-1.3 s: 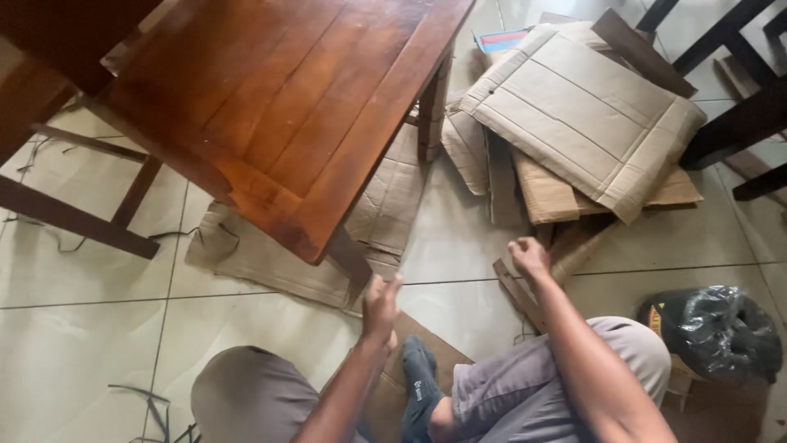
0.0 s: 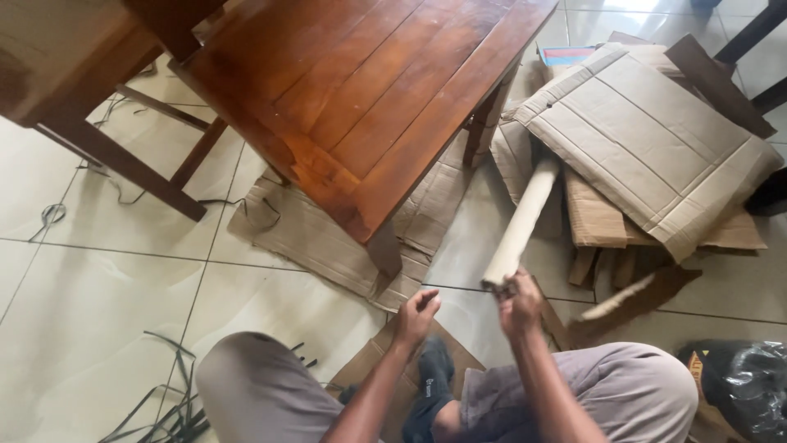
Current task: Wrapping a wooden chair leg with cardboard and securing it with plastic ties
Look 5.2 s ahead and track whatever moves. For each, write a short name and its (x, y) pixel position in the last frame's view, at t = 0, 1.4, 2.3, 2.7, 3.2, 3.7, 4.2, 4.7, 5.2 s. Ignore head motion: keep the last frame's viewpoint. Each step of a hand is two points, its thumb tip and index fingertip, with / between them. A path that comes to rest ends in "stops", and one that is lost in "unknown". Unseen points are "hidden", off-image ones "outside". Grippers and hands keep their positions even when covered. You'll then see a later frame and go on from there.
curled cardboard strip: (521, 224) (407, 264) (376, 234) (377, 234) (377, 234) (377, 237) (377, 248) (360, 241) (360, 241)
left hand: (437, 302)/(438, 293) (403, 281)/(395, 261) (412, 234)/(370, 209) (413, 232)/(385, 213) (416, 235)/(381, 204) (414, 244)/(362, 200) (379, 271)/(343, 230) (283, 314)/(272, 295) (264, 403)/(258, 392)
right hand: (511, 279)/(507, 262) (415, 282)/(421, 248) (393, 248)/(400, 219) (389, 250)/(396, 237) (389, 257)/(401, 216) (393, 265)/(402, 219) (395, 300)/(405, 292) (359, 337)/(360, 332) (314, 393)/(311, 387)

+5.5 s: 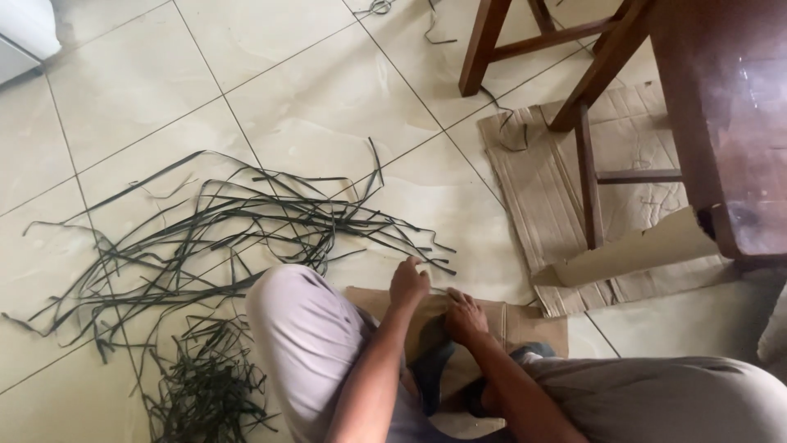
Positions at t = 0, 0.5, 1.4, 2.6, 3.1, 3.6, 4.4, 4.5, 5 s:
curled cardboard strip: (632, 252) (632, 252) (657, 252) (697, 235) (676, 254) (686, 254) (731, 246) stops
short black plastic tie: hidden (477, 254) (644, 362) (673, 293) (669, 287) (672, 285) (691, 254) (688, 252) (712, 263)
left hand: (423, 272)/(420, 261) (477, 267)/(475, 272) (644, 265)/(650, 213) (709, 236)/(717, 218) (712, 205)/(723, 222) (702, 198)/(696, 206) (683, 247)/(683, 249) (677, 248)/(678, 251) (679, 254)/(676, 255)
right hand: (447, 314)/(445, 298) (475, 286)/(475, 282) (705, 329)/(699, 337) (687, 246)/(718, 262) (691, 247)/(717, 270) (696, 247)/(722, 271) (697, 247)/(733, 262) (703, 251)/(726, 267) (731, 285)/(730, 274)

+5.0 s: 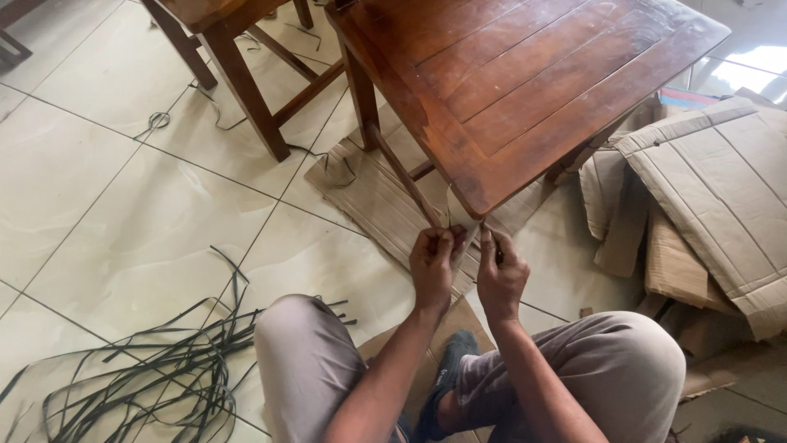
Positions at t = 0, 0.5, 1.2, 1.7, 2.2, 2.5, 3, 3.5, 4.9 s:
short black plastic tie: (469, 228) (463, 238) (458, 240) (454, 232) (459, 229) (458, 230) (459, 230) stops
left hand: (449, 232)/(448, 234) (462, 239)/(458, 241) (462, 251)/(456, 246) (447, 247)/(447, 232) (448, 235)/(453, 234) (441, 229)/(446, 231) (444, 223)/(443, 227) (457, 234)/(455, 235) (460, 240)/(457, 237)
right hand: (486, 238)/(482, 229) (463, 253)/(458, 261) (468, 239)/(471, 233) (457, 235)/(457, 238) (469, 243)/(469, 237) (468, 243)/(464, 235) (469, 251)/(463, 240) (477, 245)/(469, 241) (471, 244)/(466, 240)

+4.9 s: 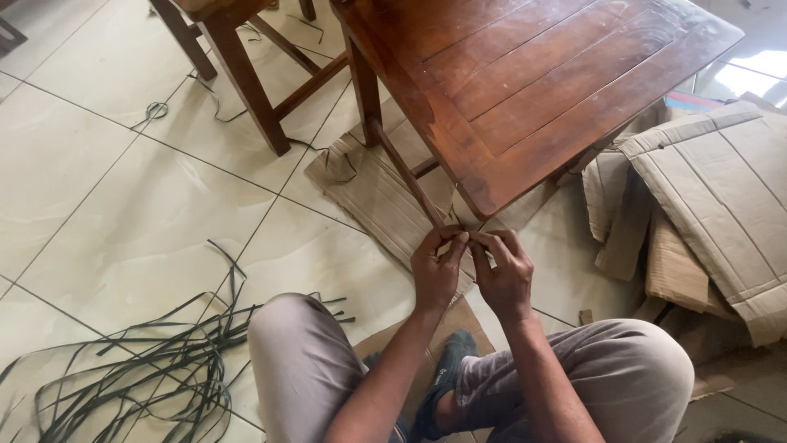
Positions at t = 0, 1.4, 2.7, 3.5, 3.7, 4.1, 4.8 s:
right hand: (477, 241)/(472, 236) (475, 236)/(476, 233) (491, 226)/(491, 227) (480, 237)/(480, 228) stops

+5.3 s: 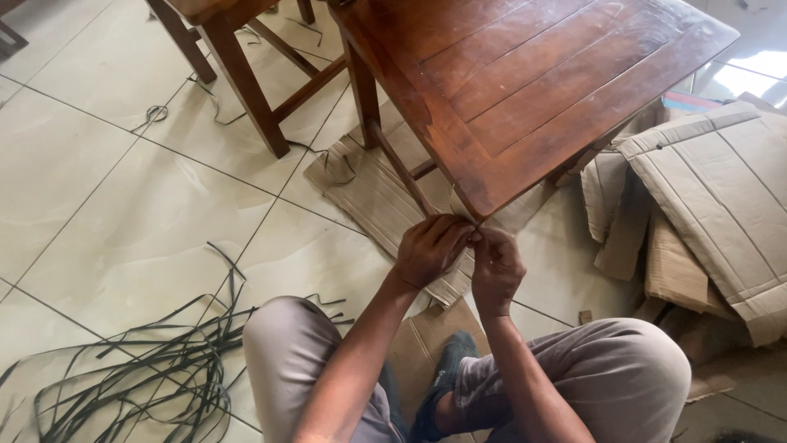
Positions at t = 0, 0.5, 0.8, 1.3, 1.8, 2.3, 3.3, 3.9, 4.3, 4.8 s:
left hand: (469, 230)/(471, 226) (470, 228)/(472, 224) (468, 230)/(470, 226) (465, 230)/(465, 228) (467, 226)/(464, 225) (467, 227)/(465, 227) (442, 209)/(443, 213) (473, 224)/(462, 226) stops
right hand: (480, 236)/(485, 231) (477, 234)/(476, 230) (478, 236)/(478, 231) (475, 236)/(475, 231) (476, 232)/(475, 232) (476, 236)/(477, 230) (484, 239)/(491, 239) (476, 244)/(483, 238) (475, 243)/(478, 243) (482, 249)/(484, 247)

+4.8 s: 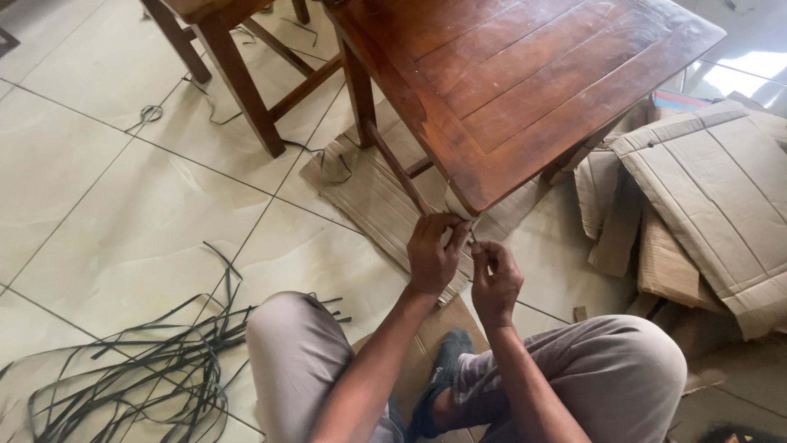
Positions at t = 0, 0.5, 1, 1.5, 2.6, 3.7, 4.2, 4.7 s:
short black plastic tie: (471, 229) (468, 229) (462, 227) (460, 217) stops
long black plastic tie: hidden hidden hidden hidden (278, 306) (278, 306) (278, 315) (276, 329)
left hand: (470, 222)/(461, 224) (470, 234)/(459, 233) (450, 239)/(448, 235) (420, 238)/(417, 231) (335, 349)/(328, 337) (321, 331)/(319, 325) (332, 334)/(324, 323) (326, 348)/(319, 346)
right hand: (477, 248)/(479, 246) (469, 251)/(471, 250) (458, 258)/(459, 256) (451, 270)/(452, 268) (377, 339)/(379, 335) (375, 345)/(375, 341) (369, 345)/(370, 339) (341, 358)/(343, 355)

